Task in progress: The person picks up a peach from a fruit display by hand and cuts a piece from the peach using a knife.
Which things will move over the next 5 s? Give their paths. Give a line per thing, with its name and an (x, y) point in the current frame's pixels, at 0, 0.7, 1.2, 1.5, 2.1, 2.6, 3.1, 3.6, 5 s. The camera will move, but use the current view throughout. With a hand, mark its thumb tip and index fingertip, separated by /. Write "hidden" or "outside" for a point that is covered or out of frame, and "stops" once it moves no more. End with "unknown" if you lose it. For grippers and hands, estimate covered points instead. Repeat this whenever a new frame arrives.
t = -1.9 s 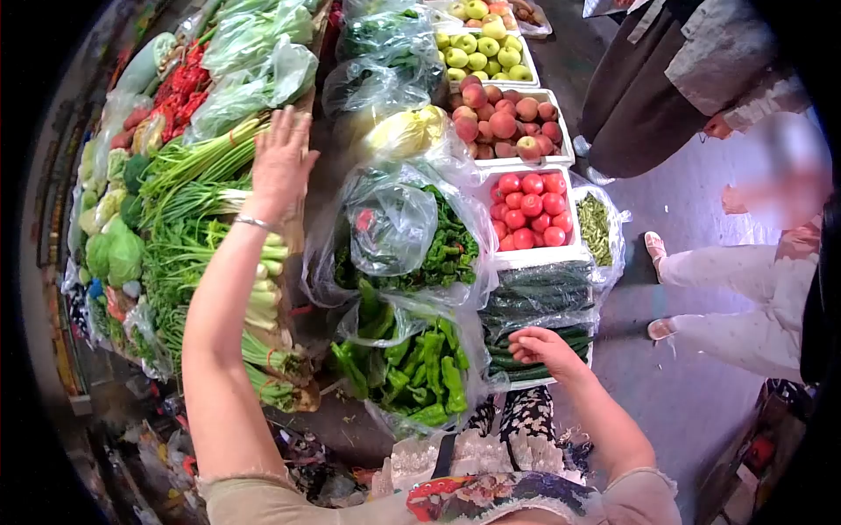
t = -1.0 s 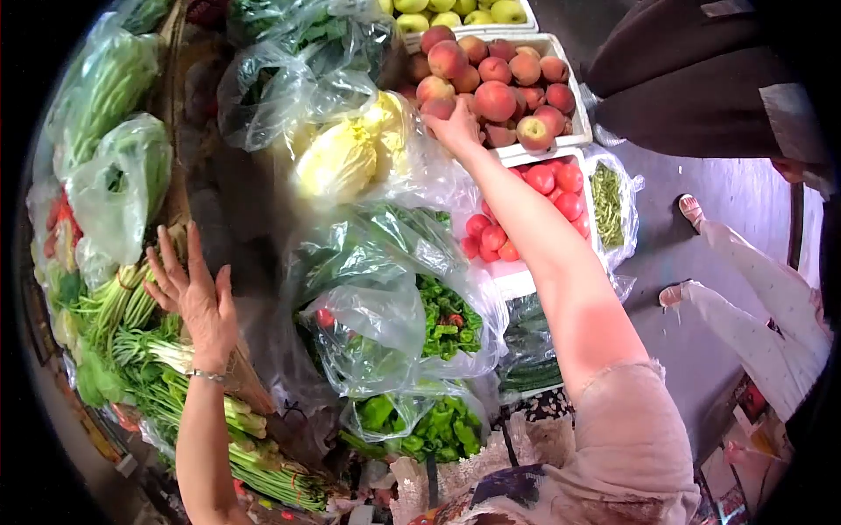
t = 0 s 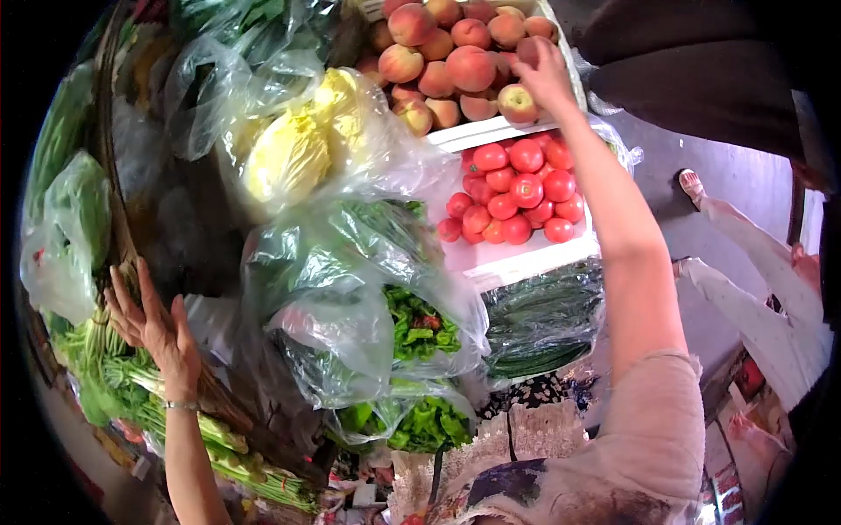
dark red peach: (532, 55) (538, 55) (538, 55) (538, 55) (538, 55) (538, 55) (538, 55) (538, 55) (496, 18)
napa cabbages in a clear bag: (307, 143) (307, 143) (307, 143) (307, 143) (306, 141) (276, 149) (244, 163) (272, 150) (270, 149)
right hand: (513, 61)/(534, 34) (508, 114)/(542, 95) (522, 103)/(530, 83) (514, 115)/(533, 87) (332, 155)/(364, 96) (300, 185)/(334, 114) (270, 171)/(299, 110) (321, 160)/(345, 110) (483, 28)/outside

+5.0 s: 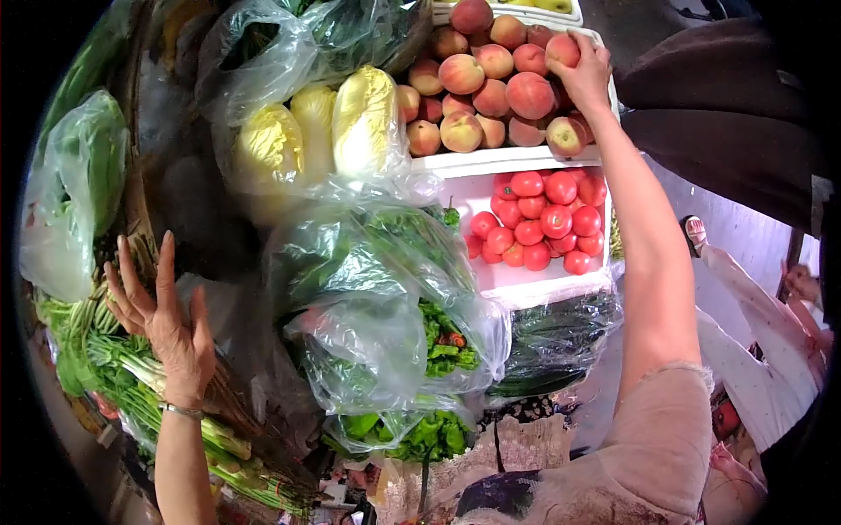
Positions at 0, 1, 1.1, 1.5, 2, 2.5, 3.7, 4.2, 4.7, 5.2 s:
dark red peach: (562, 51) (566, 75) (566, 75) (566, 75) (563, 75) (565, 66) (566, 76) stops
yellowish peach: (461, 131) (461, 131) (461, 131) (461, 131) (461, 131) (461, 131) (455, 129) (483, 121) (497, 60) (511, 46)
right hand: (550, 59)/(570, 30) (449, 91)/(455, 51) (456, 94)/(455, 53) (528, 78)/(528, 54) (576, 102)/(572, 65) (539, 81)/(543, 53) (441, 141)/(461, 110) (504, 111)/(483, 103) (495, 54)/(521, 30) (496, 51)/(527, 15)

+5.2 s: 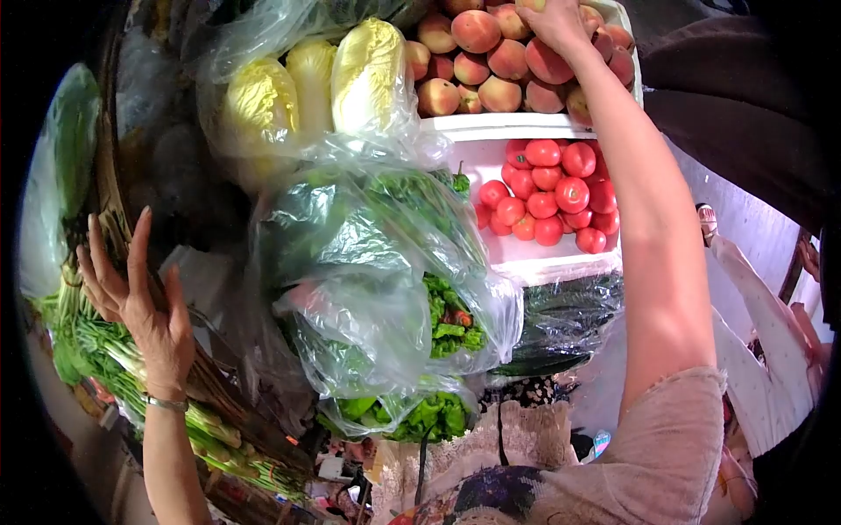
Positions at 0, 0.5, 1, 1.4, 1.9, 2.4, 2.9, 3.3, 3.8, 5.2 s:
large pink-red peach: (438, 97) (437, 96) (468, 93) (484, 98) (459, 92) (453, 94) (453, 94) (453, 94) (453, 94) (440, 104)
napa cabbages in a clear bag: (318, 94) (318, 94) (318, 94) (318, 94) (318, 94) (318, 94) (315, 87) (269, 112) (270, 121) (269, 124)
left hand: (158, 261)/(150, 211) (161, 260)/(152, 208) (163, 260)/(148, 210) (161, 259)/(152, 209) (158, 267)/(145, 211) (152, 277)/(133, 218) unknown
right hand: (517, 9)/outside (438, 96)/(461, 75) (457, 115)/(474, 70) (514, 80)/(465, 101) (456, 100)/(474, 68) outside (382, 63)/(398, 50) (319, 91)/(350, 67) (350, 99)/(360, 93) (465, 95)/(427, 81)

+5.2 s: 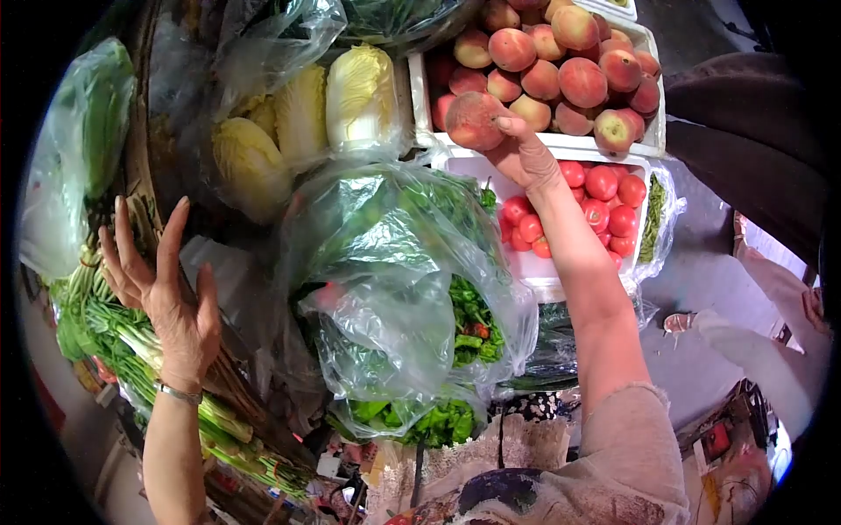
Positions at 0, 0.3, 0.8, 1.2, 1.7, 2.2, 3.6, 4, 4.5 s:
large pink-red peach: (476, 121) (524, 146) (620, 245) (604, 254) (569, 231) (544, 198) hidden hidden hidden
red and yellow peach: (511, 49) (511, 49) (511, 49) (511, 49) (511, 49) (511, 49) hidden (472, 52) (457, 56)
left hand: (187, 263)/(188, 203) (195, 265)/(184, 207) (187, 263)/(176, 215) (185, 264)/(173, 222) (187, 263)/(177, 217) (188, 268)/(175, 215) (191, 268)/(187, 206) stops
right hand: (504, 116)/(466, 97) (573, 129)/(496, 129) (671, 289)/(643, 233) (650, 296)/(636, 233) (612, 241)/(562, 220) (577, 194)/(543, 176) (470, 66)/(476, 36) (478, 65)/(474, 31) (455, 70)/(470, 33)

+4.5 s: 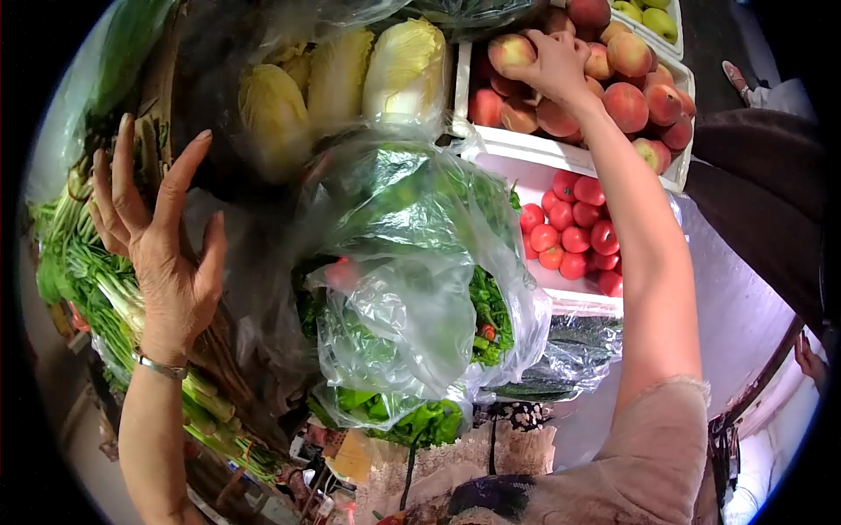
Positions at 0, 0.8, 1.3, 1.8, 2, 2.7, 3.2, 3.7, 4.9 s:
large pink-red peach: hidden (540, 93) (554, 116) (599, 186) (613, 225) (662, 439) (616, 510) outside outside
red and yellow peach: (511, 54) (537, 48) (537, 48) (537, 48) (537, 48) (537, 48) (537, 48) hidden hidden
right hand: (510, 66)/(530, 34) (566, 83)/(524, 89) (586, 111)/(533, 105) (635, 185)/(593, 160) (644, 219)/(602, 209) (681, 437)/(658, 432) (638, 506)/(603, 511) outside outside

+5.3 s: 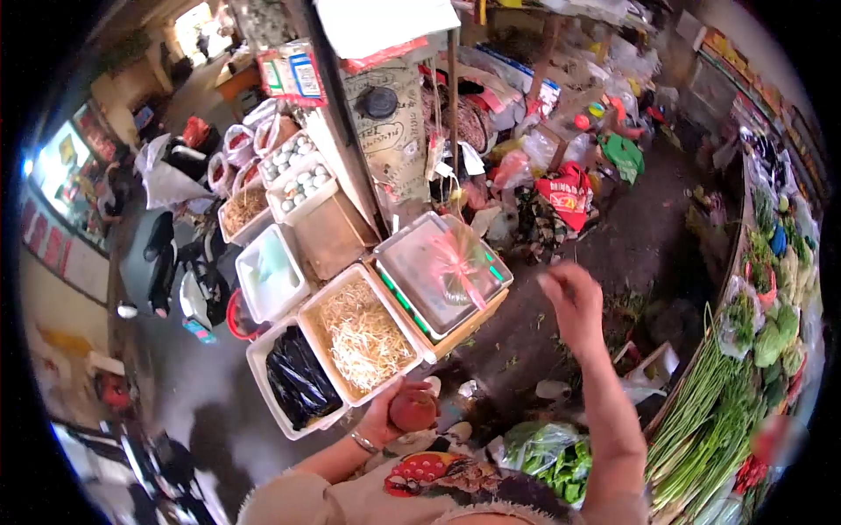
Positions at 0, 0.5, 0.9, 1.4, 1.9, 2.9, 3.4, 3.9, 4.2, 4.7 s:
large pink-red peach: (413, 409) (374, 337) (502, 347) (548, 342) (530, 355) (586, 434) (604, 317) (587, 191) (609, 121) (662, 73)
small clear plastic bag: hidden hidden (646, 377) (644, 384) (566, 374) hidden hidden hidden hidden hidden
left hand: (400, 377)/(424, 386) (368, 309)/(385, 317) (505, 321)/(511, 338) (547, 320)/(551, 336) (537, 330)/(541, 346) (590, 432)/(601, 422) (609, 304)/(609, 312) (587, 178)/(586, 186) (609, 113)/(603, 118) (673, 79)/(661, 71)
right hand: (542, 281)/(550, 276) (502, 329)/(506, 328) (585, 390)/(586, 393) (622, 388)/(623, 386) (547, 397)/(541, 402) outside (698, 462)/(701, 460) (699, 210)/(698, 206) (662, 148)/(655, 148) (631, 75)/(622, 76)

